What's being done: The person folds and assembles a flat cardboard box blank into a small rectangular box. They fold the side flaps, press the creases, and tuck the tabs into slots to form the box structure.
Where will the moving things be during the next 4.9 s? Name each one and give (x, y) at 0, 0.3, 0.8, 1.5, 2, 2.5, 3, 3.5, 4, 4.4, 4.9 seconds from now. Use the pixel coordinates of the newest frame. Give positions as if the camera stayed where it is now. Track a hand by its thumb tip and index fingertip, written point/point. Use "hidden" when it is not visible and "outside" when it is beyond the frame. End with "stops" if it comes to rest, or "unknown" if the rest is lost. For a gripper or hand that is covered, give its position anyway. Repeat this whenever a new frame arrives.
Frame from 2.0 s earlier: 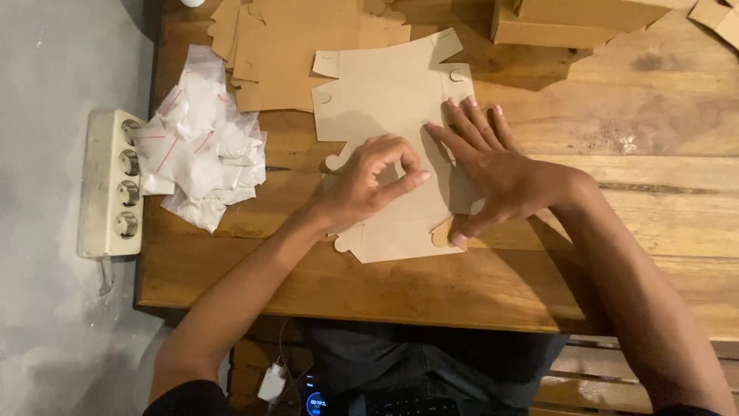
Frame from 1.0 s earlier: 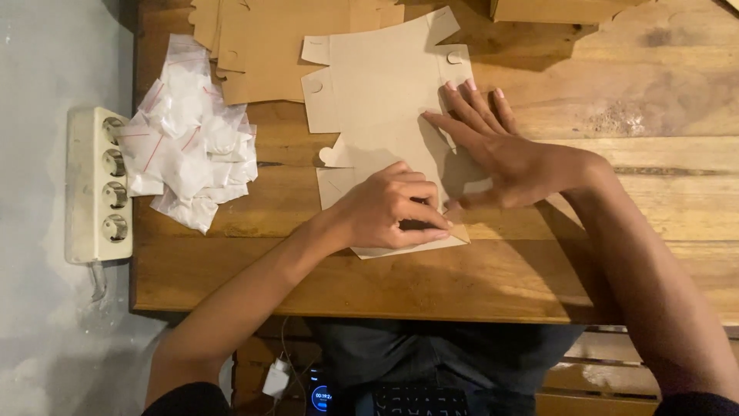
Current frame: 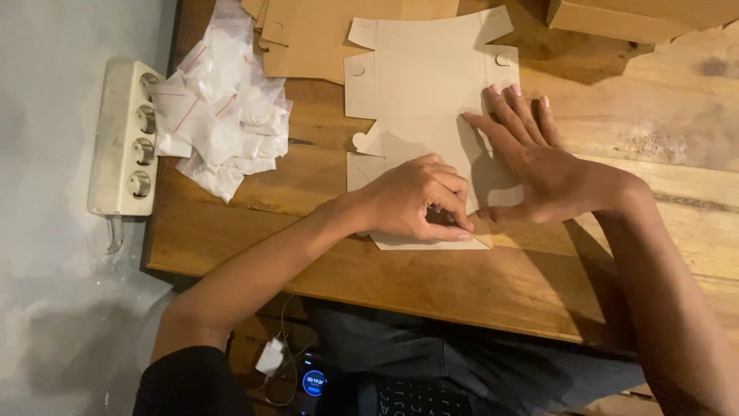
left hand: (469, 238)/(465, 237) (469, 239)/(466, 236) (468, 239)/(465, 236) (470, 238)/(469, 234) (468, 239)/(466, 235) (383, 216)/(386, 202) (362, 242)/(375, 203) (361, 232)/(362, 211) (367, 240)/(352, 219) (387, 216)/(347, 223) (390, 223)/(379, 214)
right hand: (477, 226)/(464, 110) (486, 236)/(463, 111) (477, 238)/(462, 110) (481, 212)/(462, 111) (479, 247)/(464, 109) (475, 224)/(463, 111) (476, 224)/(460, 114) (441, 214)/(397, 171) (440, 202)/(400, 170) (438, 202)/(405, 176) (408, 220)/(400, 173)

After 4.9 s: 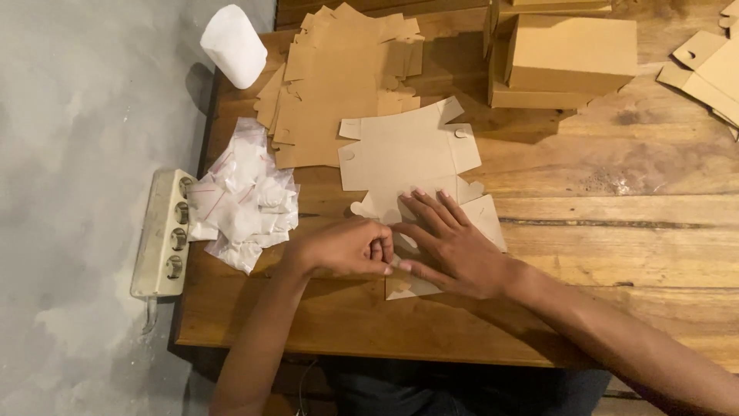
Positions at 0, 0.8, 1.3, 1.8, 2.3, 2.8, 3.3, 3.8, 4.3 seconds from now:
left hand: (388, 272)/(378, 267) (384, 289)/(375, 251) (382, 292)/(376, 251) (379, 268)/(378, 249) (382, 279)/(377, 249) (386, 302)/(382, 248) (382, 275)/(380, 248) (380, 269)/(380, 246) (382, 286)/(380, 247)

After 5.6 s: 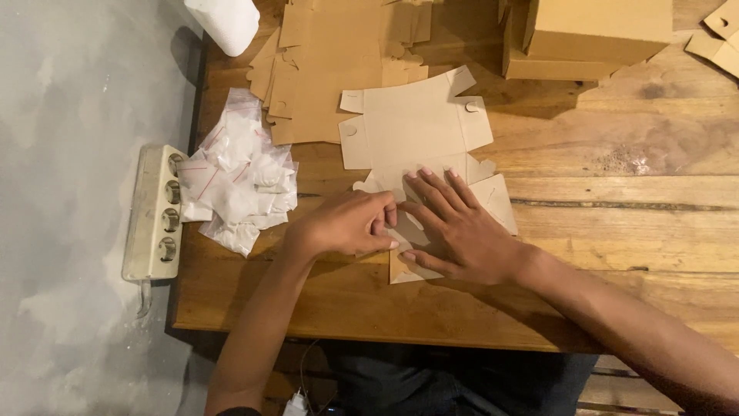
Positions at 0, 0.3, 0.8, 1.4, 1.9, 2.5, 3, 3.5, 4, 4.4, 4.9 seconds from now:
cardboard box blank: (423, 177) (423, 177) (424, 177) (423, 177) (419, 178) (417, 179) (419, 178) (415, 175) (414, 168) (423, 139) (420, 134)
left hand: (386, 247)/(385, 226) (387, 259)/(386, 229) (389, 278)/(387, 230) (386, 257)/(385, 227) (392, 283)/(390, 227) (390, 268)/(388, 225) (392, 276)/(406, 260) (390, 265)/(381, 248) (381, 232)/(359, 233) (399, 207)/(370, 226) (369, 196)/(369, 183)
right hand: (404, 259)/(396, 205) (405, 259)/(397, 205) (404, 260)/(394, 205) (406, 259)/(397, 207) (405, 261)/(395, 207) (418, 255)/(400, 216) (489, 261)/(453, 248) (511, 237)/(491, 236) (503, 211)/(494, 211) (469, 215)/(494, 214) (487, 201)/(463, 173)

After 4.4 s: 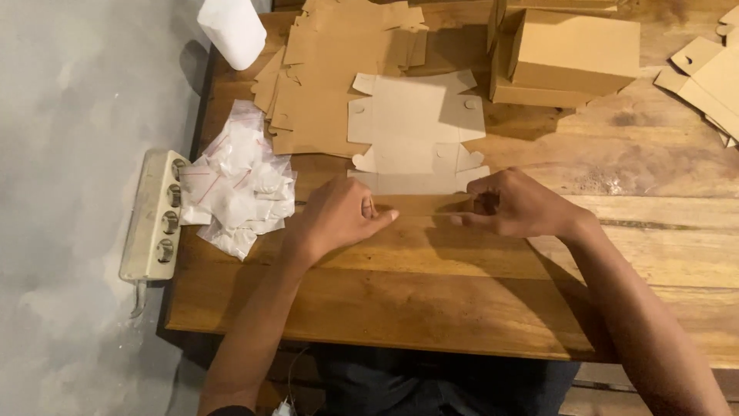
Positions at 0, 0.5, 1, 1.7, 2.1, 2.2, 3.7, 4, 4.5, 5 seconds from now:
cardboard box blank: (416, 153) (413, 148) (414, 153) (410, 167) stops
left hand: (391, 215)/(364, 233) (364, 204)/(364, 192) (377, 232)/(389, 217) (380, 222)/(397, 182) (393, 230)/(439, 214) (399, 230)/(442, 210) (414, 223)/(436, 219) stops
right hand: (457, 224)/(480, 223) (474, 212)/(452, 185) (482, 230)/(448, 216) (455, 220)/(453, 205) (460, 210)/(454, 175) (463, 203)/(453, 172) (452, 209)/(457, 174) (456, 206)/(460, 173) (450, 229)/(469, 160) (445, 232)/(469, 168)

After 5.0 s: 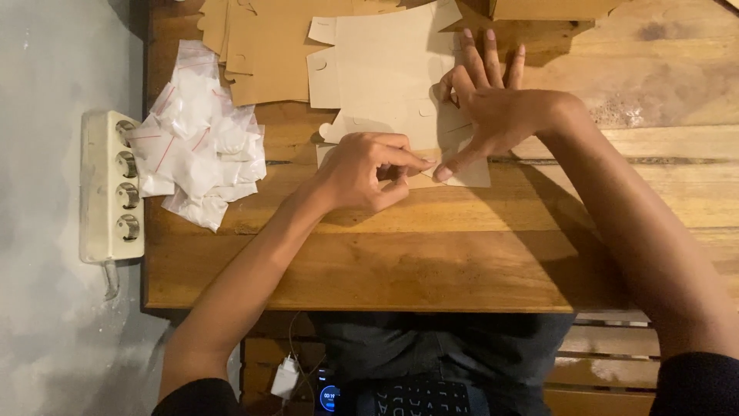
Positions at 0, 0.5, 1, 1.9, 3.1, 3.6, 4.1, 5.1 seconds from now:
cardboard box blank: (395, 110) (396, 109) (394, 110) (395, 109) (384, 113) (376, 109) stops
left hand: (403, 180)/(429, 172) (402, 179)/(427, 172) (402, 179)/(427, 172) (404, 180)/(429, 171) (325, 167)/(338, 125) (340, 173)/(338, 125) (337, 169)/(337, 125) (336, 182)/(339, 122)
right hand: (438, 185)/(465, 107) (446, 155)/(455, 57) (443, 163)/(478, 109) (439, 186)/(465, 64) (420, 192)/(409, 75) (397, 186)/(355, 169) (369, 214)/(331, 169) (372, 216)/(337, 166)

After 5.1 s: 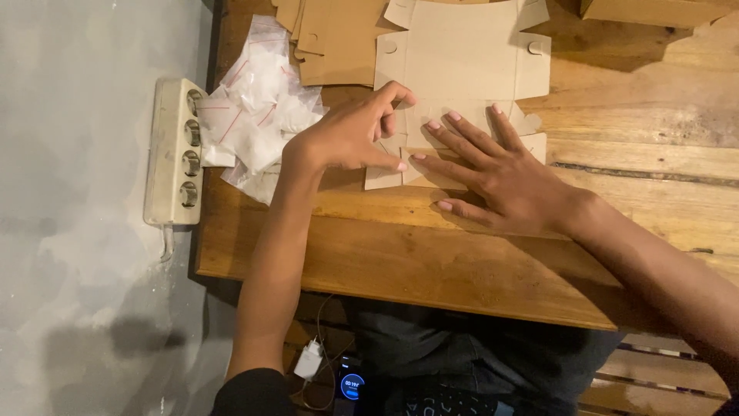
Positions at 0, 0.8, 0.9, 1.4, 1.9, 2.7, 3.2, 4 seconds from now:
cardboard box blank: (458, 102) (462, 101) (461, 99) (463, 107) (473, 117) (520, 144) (539, 189) (487, 179)
left hand: (400, 171)/(410, 111) (408, 180)/(411, 111) (410, 184)/(412, 110) (400, 192)/(393, 157) (403, 187)/(419, 205) (552, 255)/(550, 233) (525, 224)/(541, 179) (507, 230)/(508, 93)
right hand: (441, 209)/(410, 155) (443, 208)/(414, 154) (442, 208)/(413, 154) (503, 201)/(482, 148) (545, 176)/(524, 183) (627, 168)/(621, 188) (660, 138)/(657, 167) (544, 207)/(534, 176)

